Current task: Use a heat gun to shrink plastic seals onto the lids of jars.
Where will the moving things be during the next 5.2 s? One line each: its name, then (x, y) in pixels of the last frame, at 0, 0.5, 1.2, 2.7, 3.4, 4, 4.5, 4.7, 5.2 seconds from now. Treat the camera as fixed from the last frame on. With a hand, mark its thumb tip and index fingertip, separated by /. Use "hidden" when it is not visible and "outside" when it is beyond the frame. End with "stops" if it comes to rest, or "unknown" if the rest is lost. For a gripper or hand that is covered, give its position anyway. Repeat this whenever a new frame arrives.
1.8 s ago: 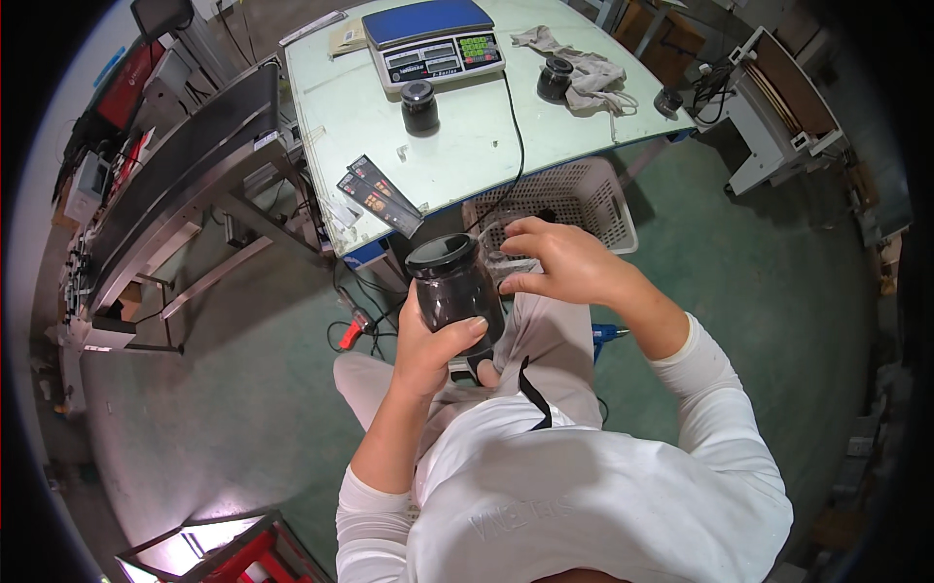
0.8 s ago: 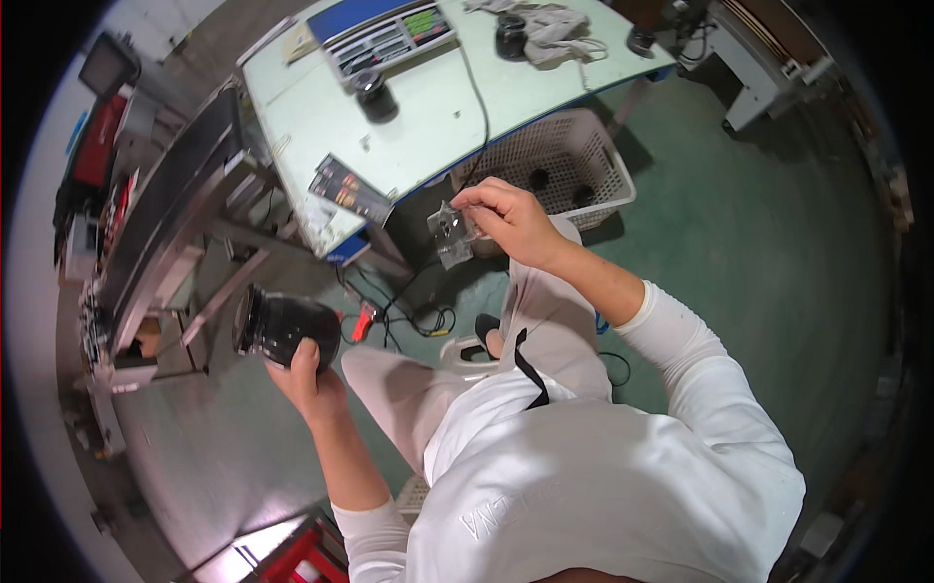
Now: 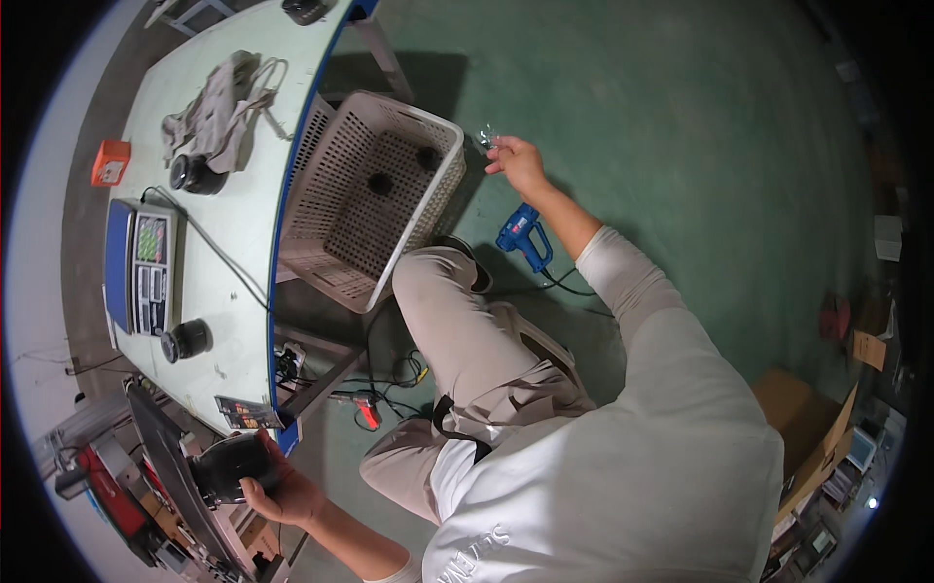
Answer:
dark glass jar with black lid: (236, 468) (198, 368) hidden (227, 304) (231, 399) (229, 387) (217, 373) stops
blue heat gun: (518, 229) (518, 229) (526, 225) (393, 159) (264, 339) (264, 364) (319, 404) (315, 414) (315, 420)
clear plastic seal: (483, 140) (576, 207) (578, 228) hidden hidden hidden hidden hidden hidden
left hand: (240, 480)/(229, 443) (199, 367)/(202, 352) (192, 318)/(195, 328) (236, 300)/(229, 295) (237, 415)/(235, 378) (233, 400)/(241, 371) (242, 383)/(226, 367) (245, 384)/(226, 362) (243, 384)/(213, 365)
right hand: (497, 148)/(489, 141) (573, 198)/(578, 199) (528, 273)/(542, 263) (460, 258)/(443, 210) (368, 453)/(323, 416) (414, 558)/(334, 428) (432, 517)/(374, 439) (423, 514)/(367, 445) (427, 506)/(368, 454)

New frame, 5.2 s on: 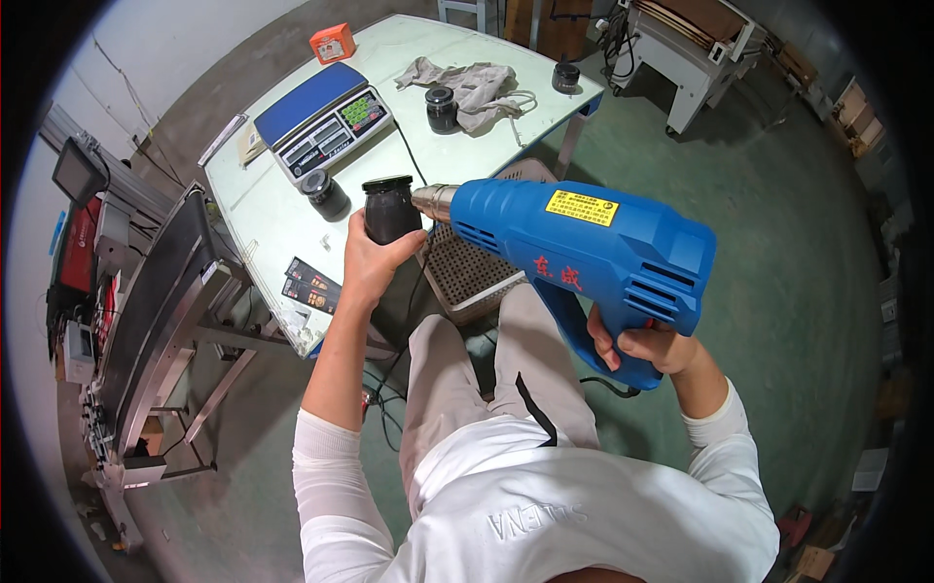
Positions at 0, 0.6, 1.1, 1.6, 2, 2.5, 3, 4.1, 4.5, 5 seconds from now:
blue heat gun: (576, 243) (574, 245) (573, 241) (575, 238) (578, 233) (581, 223) (668, 183) (605, 226) (580, 215) (577, 205)
left hand: (421, 234)/(382, 212) (420, 232)/(370, 205) (421, 227)/(360, 197) (420, 228)/(355, 193) (420, 227)/(351, 190) (418, 223)/(351, 189) (411, 233)/(383, 200) (426, 242)/(383, 219) (422, 233)/(373, 205) (421, 236)/(358, 204)
right hand: (615, 339)/(595, 283) (609, 341)/(594, 291) (609, 341)/(592, 288) (612, 338)/(594, 288) (614, 334)/(599, 282) (616, 329)/(596, 271) (693, 266)/(663, 233) (648, 337)/(624, 265) (618, 336)/(593, 270) (624, 330)/(593, 265)

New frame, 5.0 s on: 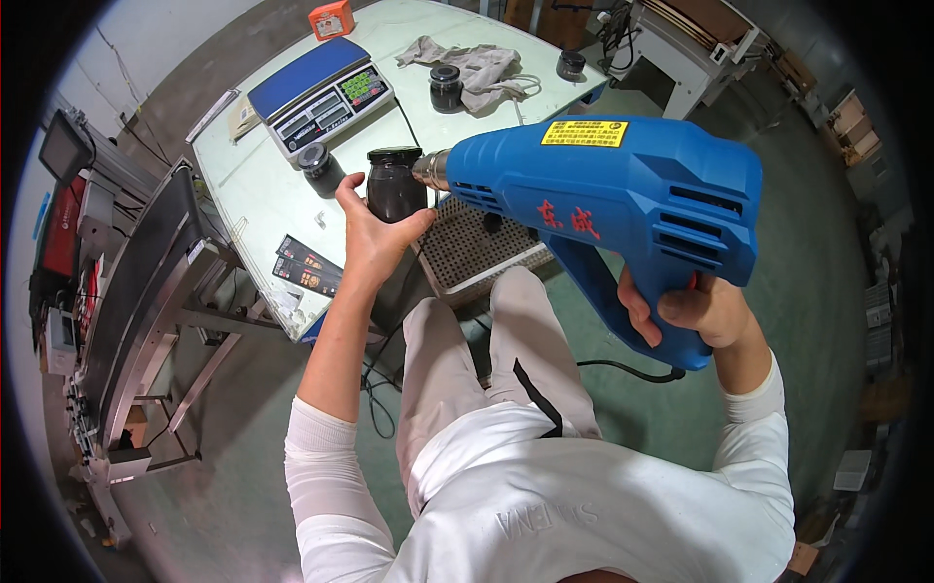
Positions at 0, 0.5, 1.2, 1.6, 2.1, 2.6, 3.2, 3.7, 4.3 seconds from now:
dark glass jar with black lid: (395, 187) (394, 185) (459, 180) (461, 167) (405, 127) (395, 131) (445, 173) (463, 235) (431, 282)
blue heat gun: (595, 189) (651, 160) (672, 272) (617, 318) (589, 316) (576, 323) (578, 332) stops
clear plastic seal: hidden hidden hidden hidden hidden hidden hidden (460, 197) (424, 244)
left hand: (430, 212)/(362, 177) (425, 204)/(369, 182) (484, 208)/(446, 174) (479, 178)/(450, 166) (420, 138)/(391, 125) (412, 138)/(384, 138) (468, 178)/(445, 183) (505, 275)/(450, 219) (479, 328)/(402, 250)
right hand: (657, 313)/(626, 248) (694, 270)/(658, 221) (656, 292)/(657, 294) (606, 339)/(617, 335) (583, 333)/(593, 331) (562, 344)/(579, 329) (577, 225)/(575, 223) (513, 219)/(506, 196) (488, 275)/(460, 257)

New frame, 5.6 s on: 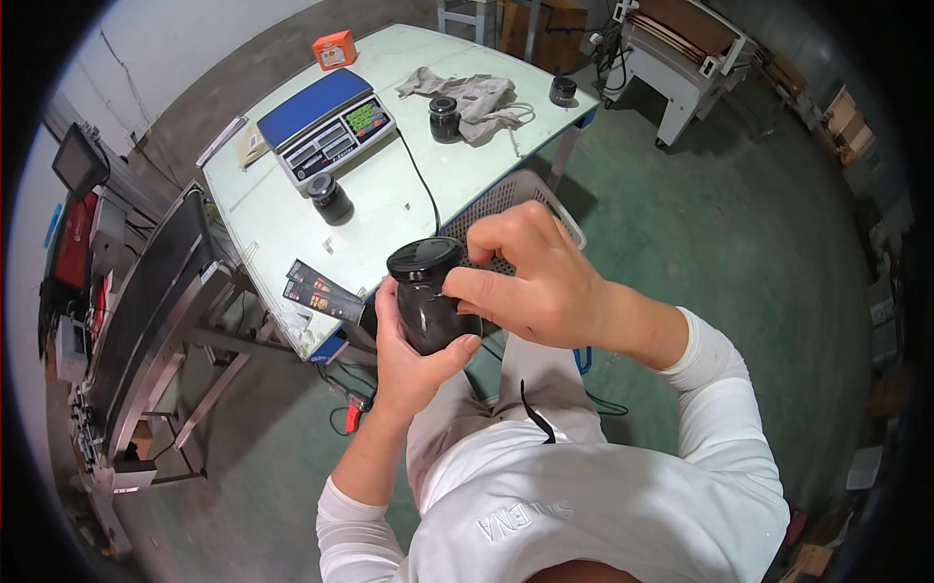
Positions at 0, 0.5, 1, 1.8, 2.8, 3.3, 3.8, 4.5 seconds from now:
dark glass jar with black lid: (433, 297) (443, 309) (412, 292) (417, 302) (422, 278) (402, 255) (375, 229) (382, 210)
clear plastic seal: (428, 264) (436, 274) (395, 258) (454, 239) (548, 197) (518, 226) (497, 242) (486, 253)
left hand: (476, 338)/(413, 267) (482, 351)/(426, 274) (444, 333)/(402, 275) (444, 358)/(411, 278) (445, 312)/(423, 267) (435, 281)/(395, 245) (400, 242)/(357, 222) (408, 250)/(379, 235)
right hand: (474, 304)/(467, 287) (475, 302)/(459, 300) (503, 271)/(511, 237) (474, 207)/(474, 205) (595, 192)/(592, 198) (557, 226)/(555, 230) (533, 235)/(534, 238) (524, 238)/(523, 242)

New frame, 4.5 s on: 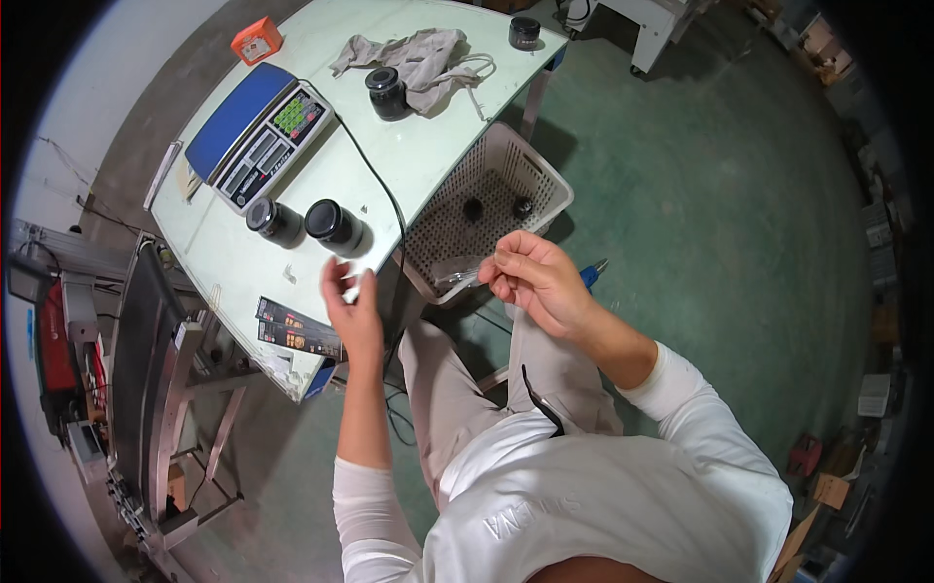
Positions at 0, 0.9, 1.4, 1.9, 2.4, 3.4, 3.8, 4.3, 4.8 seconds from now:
clear plastic seal: (458, 277) (442, 339) (478, 214) hidden hidden hidden hidden hidden hidden
left hand: (371, 272)/(335, 258) (422, 365)/(419, 365) (429, 373)/(429, 372) (437, 373)/(436, 383) (427, 372)/(424, 368) (429, 370)/(429, 376) (425, 366)/(428, 365) (435, 367)/(431, 378) (418, 364)/(424, 370)
right hand: (502, 251)/(501, 255) (464, 312)/(467, 311) (484, 220)/(494, 201) (587, 342)/(593, 346) (543, 332)/(546, 333) (567, 342)/(570, 344) stops

